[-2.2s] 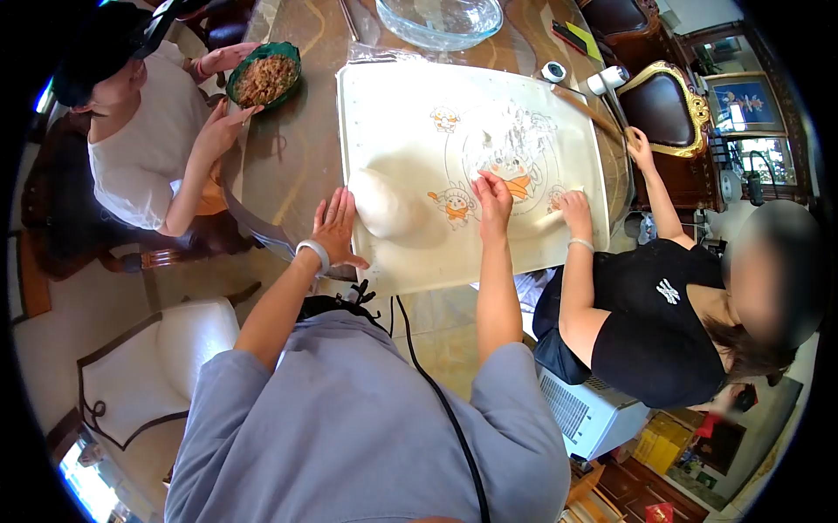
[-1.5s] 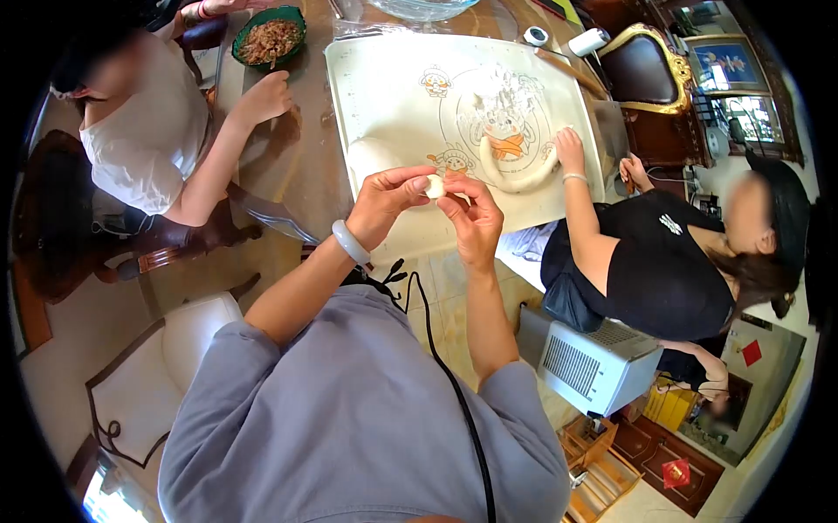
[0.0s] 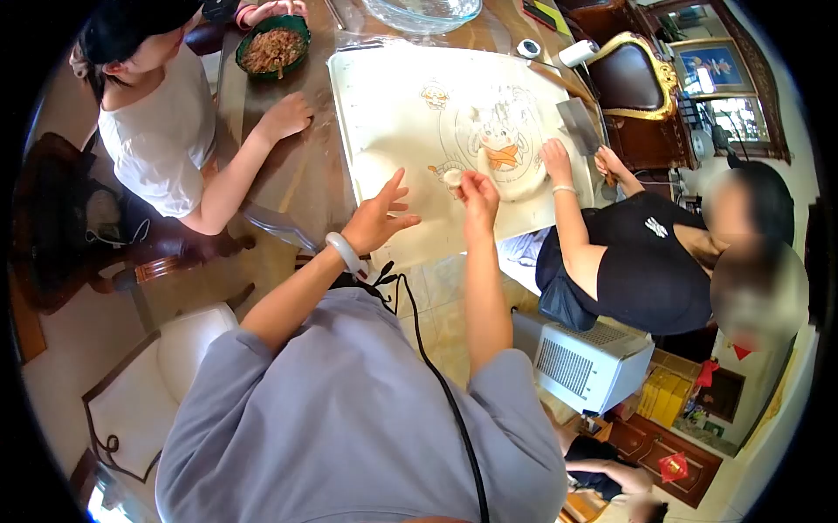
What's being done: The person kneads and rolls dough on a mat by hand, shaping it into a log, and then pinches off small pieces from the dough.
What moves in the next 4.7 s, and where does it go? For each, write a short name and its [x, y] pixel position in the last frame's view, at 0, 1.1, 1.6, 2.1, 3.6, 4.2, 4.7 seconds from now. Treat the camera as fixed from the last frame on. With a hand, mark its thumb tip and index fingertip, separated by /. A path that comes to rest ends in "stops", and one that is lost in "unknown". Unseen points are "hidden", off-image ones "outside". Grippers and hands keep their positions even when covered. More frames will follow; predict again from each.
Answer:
small piece of dough: [452, 178] hidden [466, 128] [453, 190] [425, 208] stops
large ball of dough: [382, 175] [382, 175] [382, 175] [408, 177] [427, 89] stops
left hand: [416, 216]/[404, 174] [352, 183]/[371, 190] [369, 198]/[367, 202] [396, 200]/[407, 161] [418, 204]/[417, 199] [413, 221]/[418, 204] [413, 225]/[415, 213]
right hand: [463, 176]/[462, 173] [466, 128]/[474, 127] [457, 128]/[468, 132] [452, 186]/[461, 184] [424, 206]/[433, 201] [432, 226]/[438, 213] [428, 236]/[430, 218]

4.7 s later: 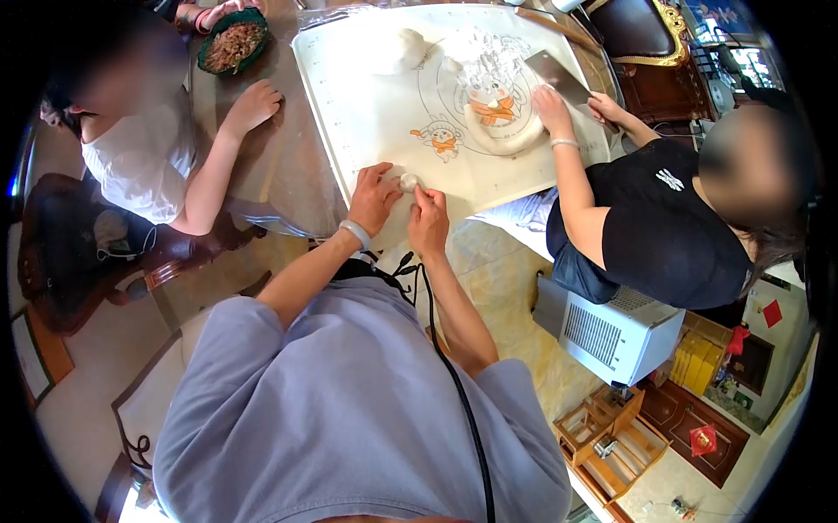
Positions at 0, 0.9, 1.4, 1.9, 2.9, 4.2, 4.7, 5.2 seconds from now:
small piece of dough: [409, 182] [407, 181] [407, 180] [405, 177] [381, 182] [402, 178] stops
left hand: [398, 195]/[398, 182] [400, 192]/[400, 170] [403, 190]/[402, 170] [402, 188]/[399, 164] [359, 213]/[363, 185] [400, 191]/[393, 168] stops
right hand: [416, 206]/[417, 186] [413, 211]/[415, 184] [413, 212]/[418, 182] [415, 197]/[419, 176] [401, 176]/[421, 179] [406, 175]/[422, 181] [403, 172]/[425, 181] [402, 182]/[427, 181]

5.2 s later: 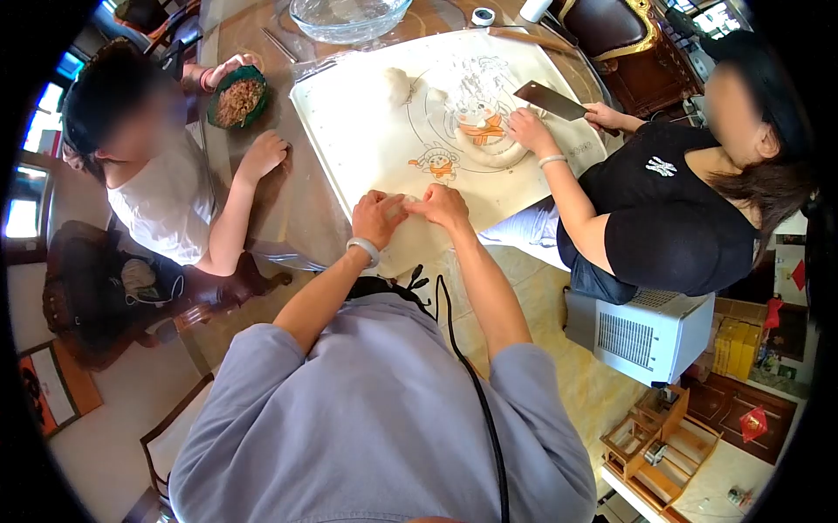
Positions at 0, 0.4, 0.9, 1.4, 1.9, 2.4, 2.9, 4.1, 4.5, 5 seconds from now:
right hand: [406, 209]/[430, 206] [409, 206]/[429, 206] [408, 197]/[425, 206] [406, 201]/[427, 211] [405, 213]/[427, 207] [412, 199]/[428, 205] [425, 205]/[416, 196] [416, 223]/[414, 201] [415, 223]/[414, 202] [425, 217]/[424, 204]

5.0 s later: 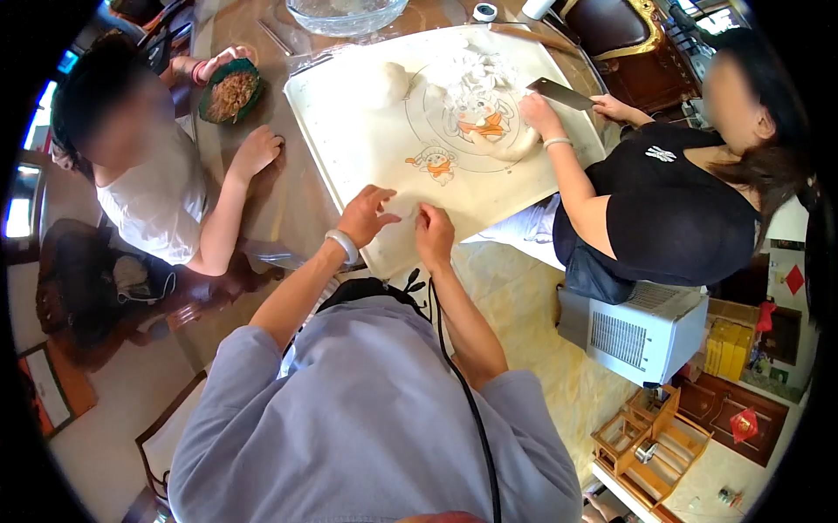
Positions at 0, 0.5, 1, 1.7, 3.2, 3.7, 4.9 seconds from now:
right hand: [421, 217]/[420, 203] [415, 220]/[411, 205] [414, 218]/[413, 202] [417, 221]/[420, 197] [411, 228]/[400, 206] [422, 232]/[411, 204] [416, 229]/[413, 206]

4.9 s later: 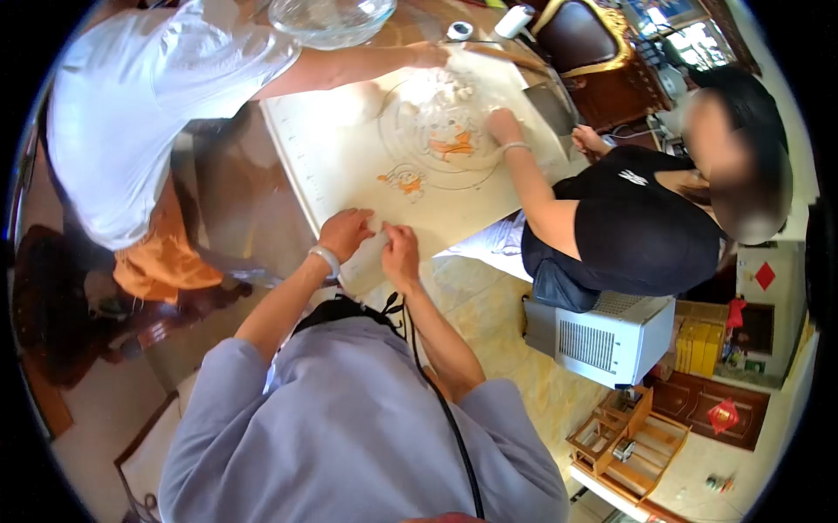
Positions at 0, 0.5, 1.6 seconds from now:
right hand: [388, 245]/[385, 223] [392, 238]/[390, 221] [375, 222]/[373, 217]

